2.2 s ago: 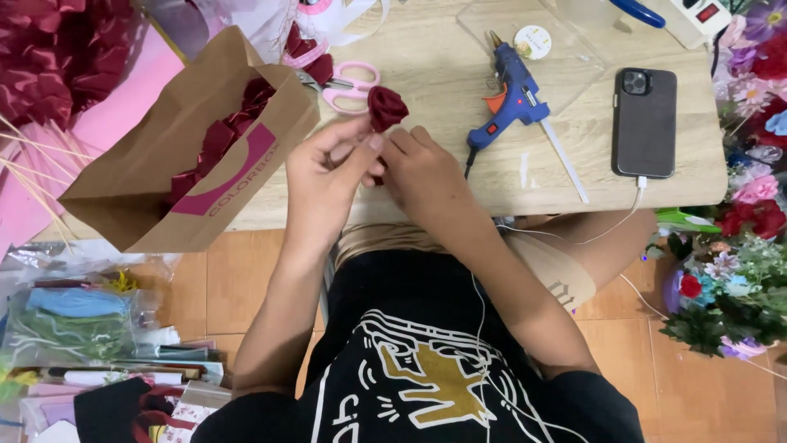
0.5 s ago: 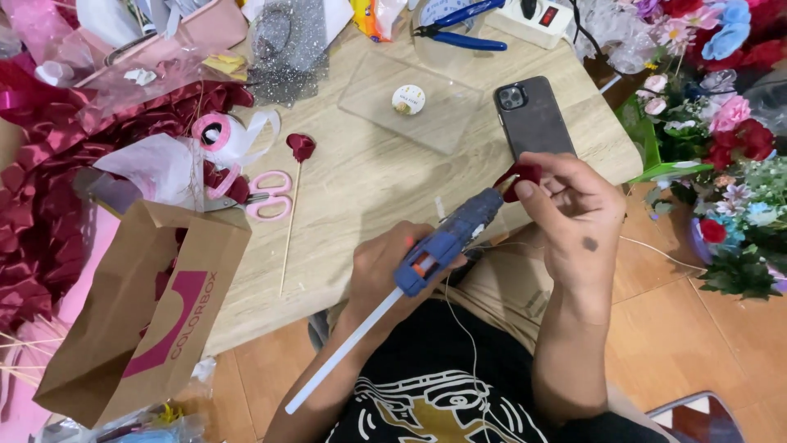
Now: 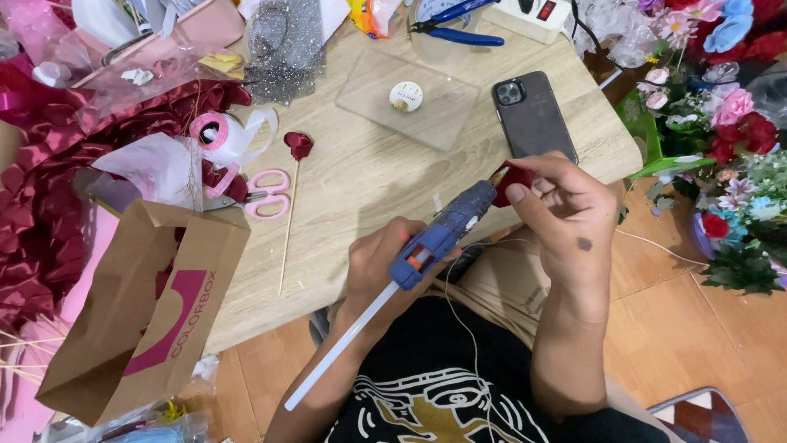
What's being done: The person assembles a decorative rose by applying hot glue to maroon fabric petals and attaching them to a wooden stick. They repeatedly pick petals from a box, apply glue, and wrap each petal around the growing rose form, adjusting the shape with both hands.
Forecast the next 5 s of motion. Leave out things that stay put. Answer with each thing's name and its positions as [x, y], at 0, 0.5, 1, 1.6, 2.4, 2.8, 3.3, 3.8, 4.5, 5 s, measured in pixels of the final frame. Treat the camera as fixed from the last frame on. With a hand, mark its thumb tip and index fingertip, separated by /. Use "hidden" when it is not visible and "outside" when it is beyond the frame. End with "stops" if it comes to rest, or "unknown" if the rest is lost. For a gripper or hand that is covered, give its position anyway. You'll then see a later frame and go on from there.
maroon fabric rose on wooden stick: [298, 148] [298, 148] [298, 148] [298, 148] [298, 148] [298, 148] [302, 147] [339, 204] [361, 247] [400, 272]
blue hot glue gun: [443, 234] [440, 234] [435, 234] [433, 239] [421, 156] [421, 167] stops
maroon fabric petal: [512, 182] [508, 183] [505, 184] [508, 182] [520, 177] [496, 184] [475, 198] [435, 236] [413, 268] [420, 273]
left hand: [454, 243]/[426, 235] [446, 241]/[421, 238] [441, 242]/[415, 248] [439, 247]/[412, 254] [415, 193]/[400, 157] [325, 165]/[313, 158] [295, 167]/[304, 171] [331, 244]/[349, 234] [347, 282]/[358, 254] [381, 298]/[381, 270]
right hand: [512, 186]/[520, 161] [508, 187]/[512, 162] [510, 185]/[513, 162] [509, 182]/[514, 162] [532, 181]/[537, 148] [505, 186]/[513, 157] [486, 202]/[489, 173] [443, 228]/[436, 212] [413, 254]/[402, 244] [411, 266]/[404, 260]

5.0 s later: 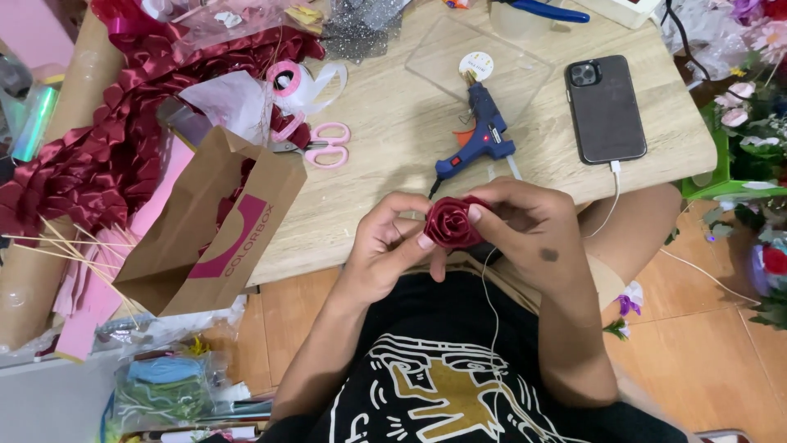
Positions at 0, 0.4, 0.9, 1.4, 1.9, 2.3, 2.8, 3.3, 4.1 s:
maroon fabric rose on wooden stick: [449, 223] [451, 218] [449, 214] [451, 217] [453, 219] [455, 221] [458, 224] [465, 224] [444, 208]
maroon fabric petal: [475, 217] [475, 219] [472, 227] [475, 233] [477, 234] [480, 219] [486, 221] [491, 217] [468, 204]
left hand: [432, 236]/[436, 209] [433, 228]/[439, 201] [433, 227]/[438, 200] [439, 229]/[454, 215] [442, 231]/[460, 213] [443, 232]/[458, 214] [447, 232]/[462, 213] [452, 234]/[462, 215] [431, 224]/[437, 197]
right hand: [467, 209]/[461, 202] [466, 207]/[459, 199] [468, 206]/[453, 201] [470, 205]/[453, 205] [468, 213]/[459, 204] [468, 221]/[461, 207] [463, 221]/[468, 213] [462, 226]/[471, 208] [471, 206]/[456, 200]

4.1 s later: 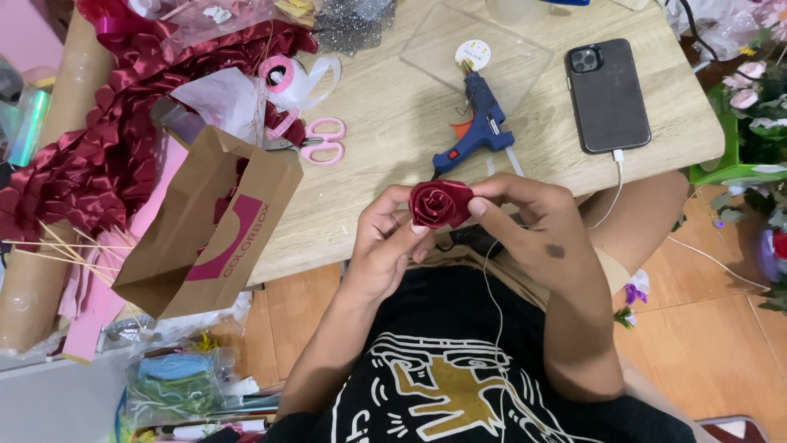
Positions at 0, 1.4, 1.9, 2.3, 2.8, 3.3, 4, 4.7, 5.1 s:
maroon fabric rose on wooden stick: [438, 204] [444, 195] [452, 190] [455, 188] [451, 181] [466, 180] [476, 192] [451, 229] [461, 263]
left hand: [426, 221]/[432, 193] [434, 211]/[435, 183] [441, 209]/[440, 188] [443, 208]/[439, 190] [438, 204]/[442, 190] [453, 201]/[452, 190] [462, 215]/[456, 201] [443, 238]/[440, 214] [448, 265]/[444, 244]
right hand: [466, 202]/[450, 195] [462, 213]/[462, 199] [466, 210]/[496, 145] [475, 204]/[492, 169] [475, 197]/[498, 160] [473, 197]/[474, 199] [480, 200]/[496, 205] [493, 229]/[515, 193] [460, 266]/[477, 257]

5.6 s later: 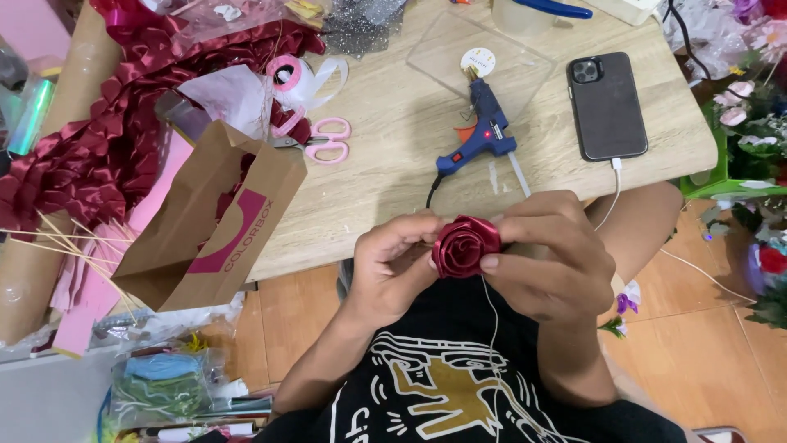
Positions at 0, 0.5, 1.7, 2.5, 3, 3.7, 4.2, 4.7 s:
maroon fabric rose on wooden stick: [465, 247] [463, 249] [456, 204] [469, 233] [468, 236] [450, 288] [444, 286] [389, 293]
left hand: [449, 254]/[455, 224] [456, 257]/[462, 240] [445, 223]/[453, 219] [451, 249]/[465, 236] [447, 250]/[463, 239] [434, 294]/[437, 253] [416, 289]/[442, 258] [374, 288]/[384, 275]
right hand: [470, 243]/[482, 266] [468, 248]/[477, 267] [464, 211]/[471, 203] [461, 249]/[474, 238] [453, 251]/[469, 236] [503, 310]/[479, 235] [444, 292]/[445, 247] [407, 277]/[382, 227]

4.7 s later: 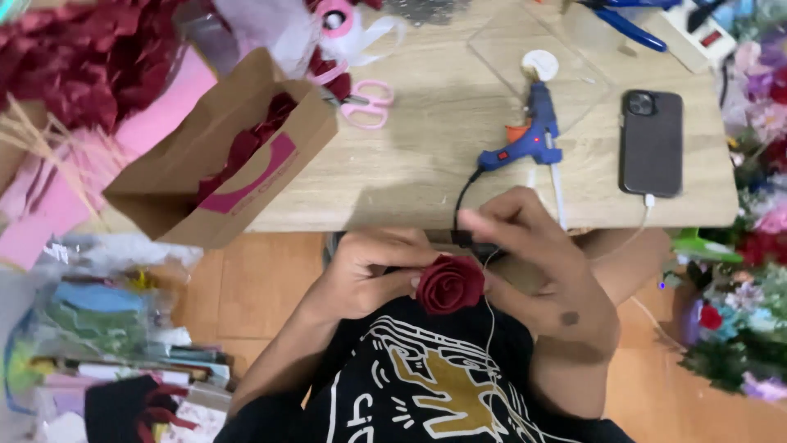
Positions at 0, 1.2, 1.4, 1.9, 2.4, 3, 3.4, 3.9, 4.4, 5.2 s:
maroon fabric rose on wooden stick: [449, 284] [304, 243] [318, 227] [436, 219] [467, 221] [470, 220] [474, 218] [481, 251] [492, 277] [500, 69]
maroon fabric petal: hidden [213, 79] [279, 71] [461, 183] [523, 212] [518, 209] [524, 215] [528, 243] [537, 269] [676, 161]
left hand: [434, 276]/[447, 265] [275, 254]/[271, 228] [292, 240]/[289, 214] [411, 217]/[423, 195] [465, 226]/[480, 199] [471, 225]/[487, 202] [471, 227]/[485, 198] [484, 249]/[497, 224] [488, 263]/[497, 239] [486, 118]/[491, 78]
right hand: [478, 272]/[469, 215] [238, 79]/[261, 73] [290, 77]/[291, 65] [466, 203]/[473, 166] [520, 235]/[529, 186] [517, 229]/[514, 183] [514, 243]/[516, 214] [502, 264]/[516, 226] [501, 286]/[515, 257] [670, 172]/[743, 154]

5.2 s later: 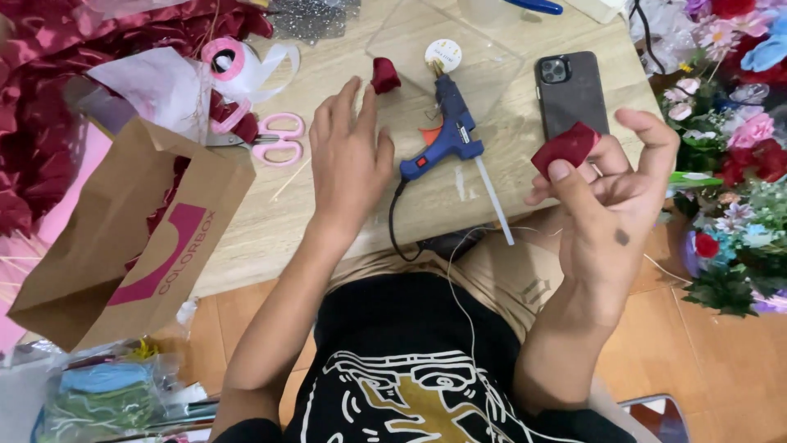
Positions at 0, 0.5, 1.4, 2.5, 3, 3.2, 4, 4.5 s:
blue hot glue gun: [450, 128] [449, 120] [475, 228] [473, 230] [471, 233] [470, 235] [468, 121] [474, 121]
maroon fabric petal: [563, 149] [561, 154] [547, 160] [545, 162] [547, 162] [550, 161] [559, 161] [549, 153]
left hand: [383, 134]/[377, 92] [439, 151]/[420, 126] [476, 218]/[458, 218] [465, 220]/[450, 236] [454, 224]/[440, 246] [454, 227]/[441, 247] [464, 154]/[445, 125] [471, 152]/[440, 116]
right hand: [559, 162]/[624, 129] [567, 152]/[574, 141] [531, 164]/[557, 143] [553, 155]/[567, 142] [562, 154]/[576, 141] [566, 153]/[581, 141] [578, 153]/[602, 159] [573, 143]/[578, 138]

